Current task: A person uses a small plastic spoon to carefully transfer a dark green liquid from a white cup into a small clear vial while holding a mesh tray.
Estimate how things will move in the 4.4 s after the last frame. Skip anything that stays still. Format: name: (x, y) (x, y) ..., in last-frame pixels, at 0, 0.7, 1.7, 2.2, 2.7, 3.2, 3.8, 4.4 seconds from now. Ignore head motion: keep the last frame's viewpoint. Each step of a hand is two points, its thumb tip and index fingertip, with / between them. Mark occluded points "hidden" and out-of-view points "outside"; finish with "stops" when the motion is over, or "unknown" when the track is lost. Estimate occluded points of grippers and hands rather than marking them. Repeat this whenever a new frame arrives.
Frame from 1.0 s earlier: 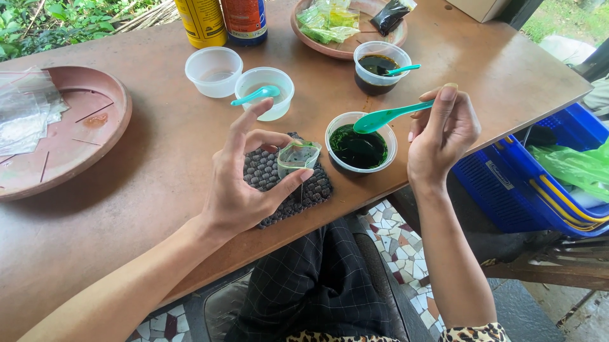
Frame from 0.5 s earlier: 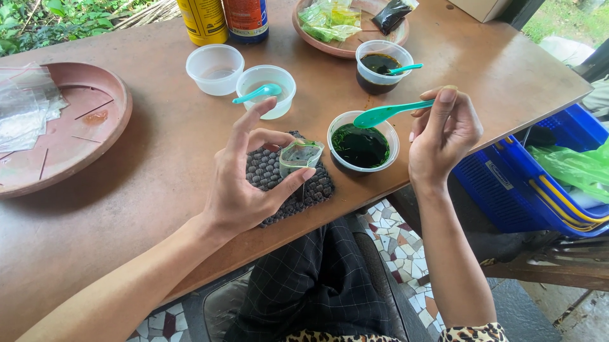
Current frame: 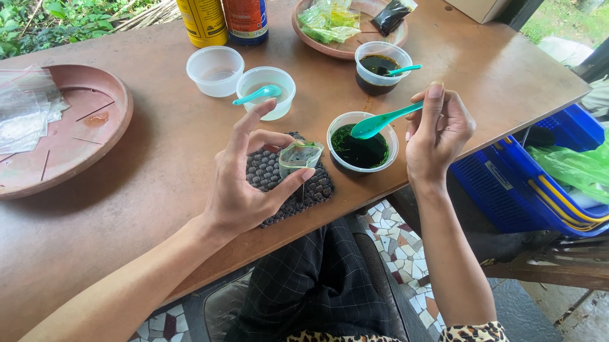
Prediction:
teal plastic spoon: (383, 121) (383, 130) (345, 116) (314, 142) (362, 112) (374, 128) (389, 113) (385, 127)
right hand: (436, 89)/(412, 102) (425, 85)/(401, 111) (377, 62)/(365, 91) (350, 102)/(342, 117) (428, 68)/(402, 88) (412, 87)/(395, 101) (448, 77)/(422, 92) (428, 90)/(409, 107)

